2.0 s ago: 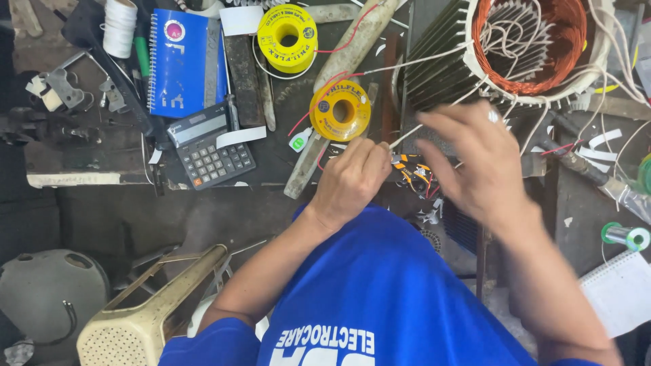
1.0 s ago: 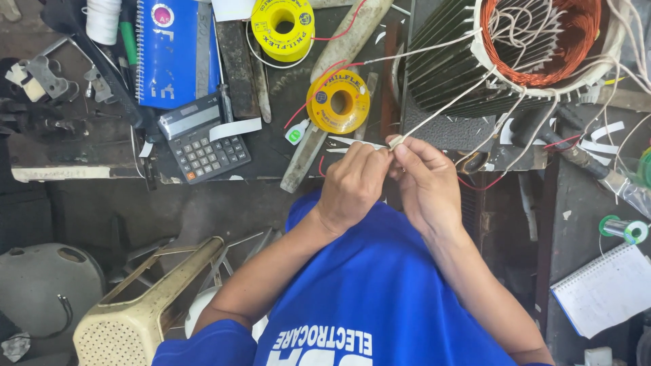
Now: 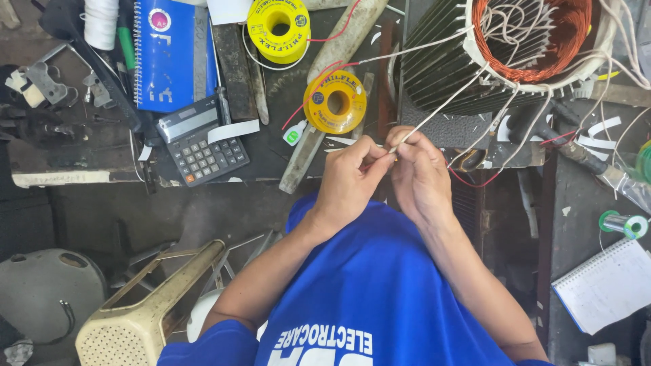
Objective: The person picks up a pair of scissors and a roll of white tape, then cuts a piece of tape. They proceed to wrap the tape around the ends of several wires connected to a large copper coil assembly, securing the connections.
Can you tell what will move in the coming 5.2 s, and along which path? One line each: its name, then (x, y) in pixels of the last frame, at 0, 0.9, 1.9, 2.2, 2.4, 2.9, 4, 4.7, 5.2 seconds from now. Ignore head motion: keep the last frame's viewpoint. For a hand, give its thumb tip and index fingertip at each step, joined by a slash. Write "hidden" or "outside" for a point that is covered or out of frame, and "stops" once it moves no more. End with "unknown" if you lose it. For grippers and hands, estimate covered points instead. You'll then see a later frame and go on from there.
orange-handled scissors: (351, 143) (351, 143) (351, 143) (351, 143) (351, 143) (351, 143) (351, 143) (351, 143) (404, 152)
white-sleeved lead wire with red end: (417, 128) (393, 146) (396, 146) (394, 147) (393, 147) (405, 153) (449, 108) (439, 117) (419, 127)
left hand: (391, 157)/(386, 159) (385, 154)/(391, 144) (394, 153)/(387, 155) (391, 154)/(391, 152) (390, 155)/(388, 157) (396, 152)/(398, 161) (394, 154)/(395, 156) (391, 163)/(389, 154) (385, 159)/(388, 151)
right hand: (399, 142)/(391, 144) (400, 145)/(398, 140) (397, 147)/(401, 137) (402, 150)/(394, 137) (402, 146)/(398, 133) (408, 146)/(404, 139) (413, 145)/(402, 144) (407, 142)/(404, 141) (412, 170)/(407, 162)

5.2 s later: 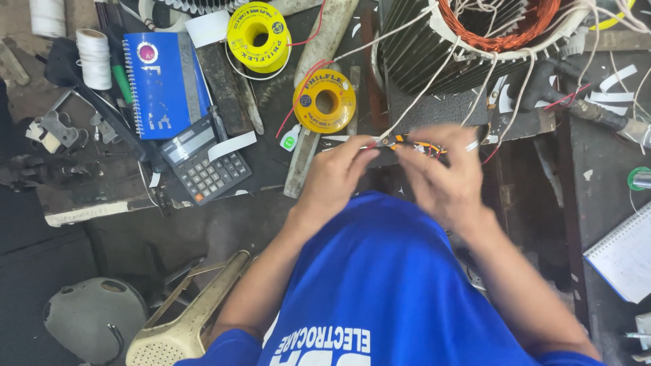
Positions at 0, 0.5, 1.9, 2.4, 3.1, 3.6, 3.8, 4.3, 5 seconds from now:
roll of white masking tape: hidden (344, 189) (365, 142) stops
white-sleeved lead wire with red end: (405, 114) (392, 123) (419, 132) (417, 137) (416, 127) (417, 127) (418, 130) (420, 135) (404, 129)
long white insulation sleeve: hidden hidden outside outside (210, 84) (313, 141) (341, 155) (351, 176) (278, 187)
left hand: (375, 151)/(377, 143) (341, 177)/(353, 168) outside outside (115, 142)/(127, 125) (334, 190)/(331, 172) (364, 191)/(359, 173) (379, 224)/(400, 210) (392, 258)/(402, 248)
right hand: (403, 158)/(397, 151) (344, 201)/(341, 174) (398, 208)/(394, 205) (412, 206)/(408, 201) (360, 209)/(362, 210) (359, 256)/(356, 256) (393, 268)/(384, 268) (419, 262)/(414, 266) (407, 268)/(396, 253)

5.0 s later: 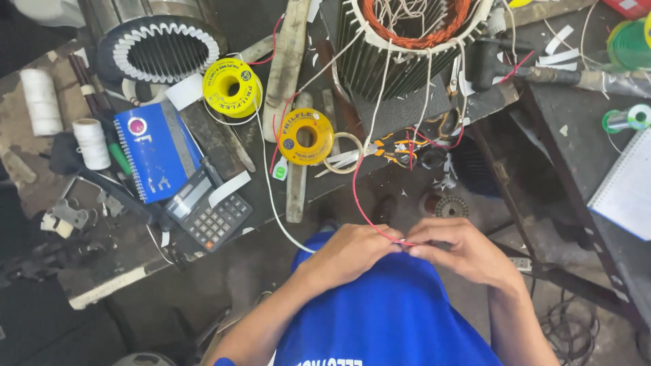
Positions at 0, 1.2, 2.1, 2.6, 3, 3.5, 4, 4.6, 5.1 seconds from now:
white-sleeved lead wire with red end: (371, 129) (369, 126) (370, 123) (369, 117) (368, 121) (361, 127) (352, 120) (365, 113) (370, 120)
long white insulation sleeve: (275, 210) (262, 223) (259, 217) (259, 207) (257, 214) (261, 231) (250, 233) (255, 208) (250, 218)
left hand: (395, 249)/(403, 237) (336, 175)/(337, 167) (347, 139)/(357, 137) (355, 139)/(357, 135) (354, 146)/(355, 140) (321, 201)/(336, 195) (313, 193)/(315, 194) (318, 178)/(319, 178) (320, 189)/(322, 186)
right hand: (410, 253)/(396, 242) (355, 143)/(355, 132) (354, 140)/(354, 131) (355, 142)/(352, 134) (355, 144)/(353, 138) (352, 140)/(346, 137) (343, 127)/(340, 124) (353, 117)/(352, 114) (359, 127)/(358, 122)

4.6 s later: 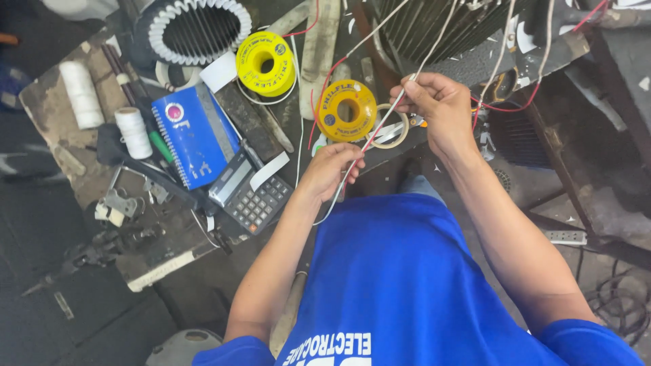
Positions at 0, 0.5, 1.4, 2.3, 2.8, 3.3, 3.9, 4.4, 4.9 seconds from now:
long white insulation sleeve: (299, 188) (295, 198) (293, 202) (291, 207) stops
left hand: (362, 154)/(363, 153) (367, 164)/(368, 162) (362, 161)/(363, 159) (360, 163)/(362, 164) (362, 165)/(364, 164) (361, 166)/(362, 163) (360, 166)/(362, 165) stops
right hand: (405, 83)/(403, 80) (413, 93)/(410, 88) (404, 91)/(403, 87) stops

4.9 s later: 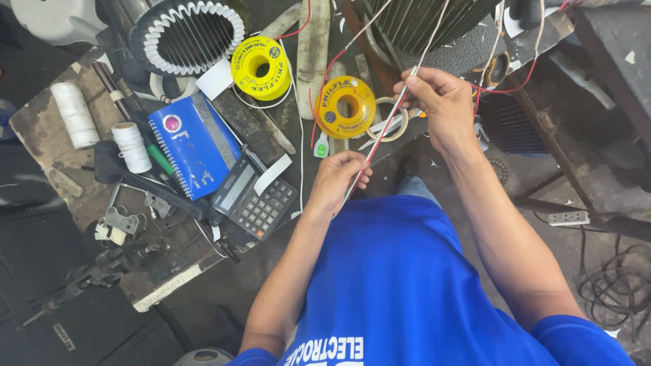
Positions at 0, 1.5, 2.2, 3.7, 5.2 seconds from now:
orange-handled scissors: (412, 114) (412, 114) (412, 114) (425, 114) (378, 171)
long white insulation sleeve: (302, 206) (300, 209) (300, 208) (310, 159) (296, 202)
left hand: (367, 162)/(369, 161) (362, 162)/(367, 163) (358, 161)/(365, 161) (317, 171)/(321, 170) (338, 163)/(337, 160)
right hand: (406, 79)/(404, 73) (405, 75)/(402, 73) (404, 75)/(401, 73) (465, 113)/(451, 95) (398, 188)/(384, 174)

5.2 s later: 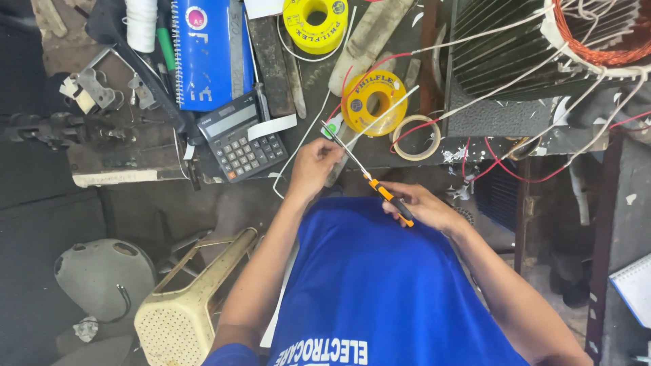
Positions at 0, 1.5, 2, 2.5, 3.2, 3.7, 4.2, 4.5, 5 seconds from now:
orange-handled scissors: (372, 182) (404, 204) (448, 155) (457, 143) (473, 154) stops
long white insulation sleeve: (284, 169) (280, 144) (294, 121) (327, 153) (352, 162) (356, 175) (348, 178) (335, 178) (329, 180)
short white insulation sleeve piece: hidden (381, 150) (367, 152) (370, 187) (438, 183) (441, 178) (444, 184) (439, 185) (432, 189)
left hand: (341, 154)/(342, 150) (367, 157)/(371, 149) (353, 161)/(353, 159) (391, 170)/(391, 167) (423, 173)/(430, 159) (434, 177)/(451, 166) (433, 187)/(444, 184) (428, 189)/(434, 186) (423, 192)/(428, 192)
right hand: (382, 208)/(376, 186) (429, 222)/(414, 197) (450, 180)/(463, 162) (470, 160)/(477, 143) (450, 180)/(448, 165) (440, 182)/(443, 175) (440, 189)/(450, 176) (438, 190)/(447, 177) (433, 191)/(439, 181)

